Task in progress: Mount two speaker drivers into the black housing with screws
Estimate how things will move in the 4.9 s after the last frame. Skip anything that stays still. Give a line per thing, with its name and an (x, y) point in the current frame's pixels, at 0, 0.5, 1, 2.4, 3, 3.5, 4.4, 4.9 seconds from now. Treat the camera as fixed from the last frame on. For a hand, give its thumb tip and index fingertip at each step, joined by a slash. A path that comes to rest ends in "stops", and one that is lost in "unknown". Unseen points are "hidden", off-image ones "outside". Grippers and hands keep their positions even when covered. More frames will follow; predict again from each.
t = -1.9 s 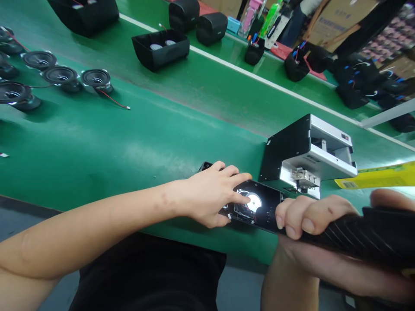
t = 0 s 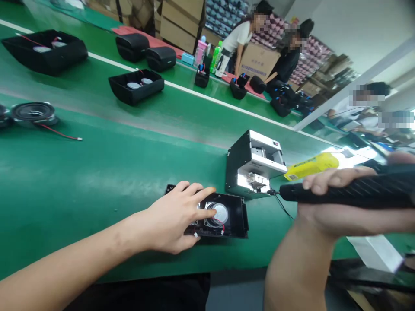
black electric screwdriver with yellow cord: (360, 191) (367, 164) (368, 164) (302, 218) (262, 212) (257, 210) (262, 225) (259, 223)
left hand: (196, 235)/(216, 216) (196, 233)/(215, 216) (196, 234)/(216, 216) (187, 238)/(205, 214) (188, 235)/(206, 213) (189, 236)/(206, 214) stops
right hand: outside/(367, 170) outside/(337, 149) (408, 174)/(332, 152) (356, 212)/(306, 180) (294, 242)/(261, 183) (288, 236)/(254, 183) (248, 210)/(235, 217) (256, 220)/(232, 200)

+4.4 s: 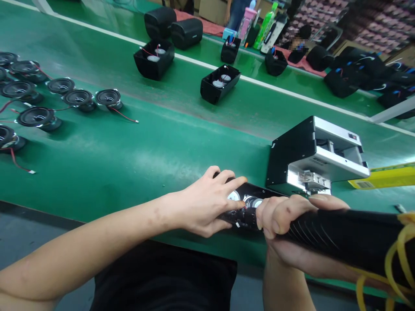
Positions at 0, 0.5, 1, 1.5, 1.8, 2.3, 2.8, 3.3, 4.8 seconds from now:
black electric screwdriver with yellow cord: (350, 238) (353, 235) outside outside outside outside hidden (299, 195) (291, 209)
left hand: (232, 224)/(245, 205) (230, 224)/(243, 207) (217, 215)/(234, 199) (211, 212)/(230, 200) (211, 212)/(229, 201) (207, 216)/(227, 199) (217, 222)/(230, 197) (220, 221)/(230, 196) (221, 223)/(231, 202)
right hand: (322, 214)/(302, 218) (343, 230)/(304, 199) unknown

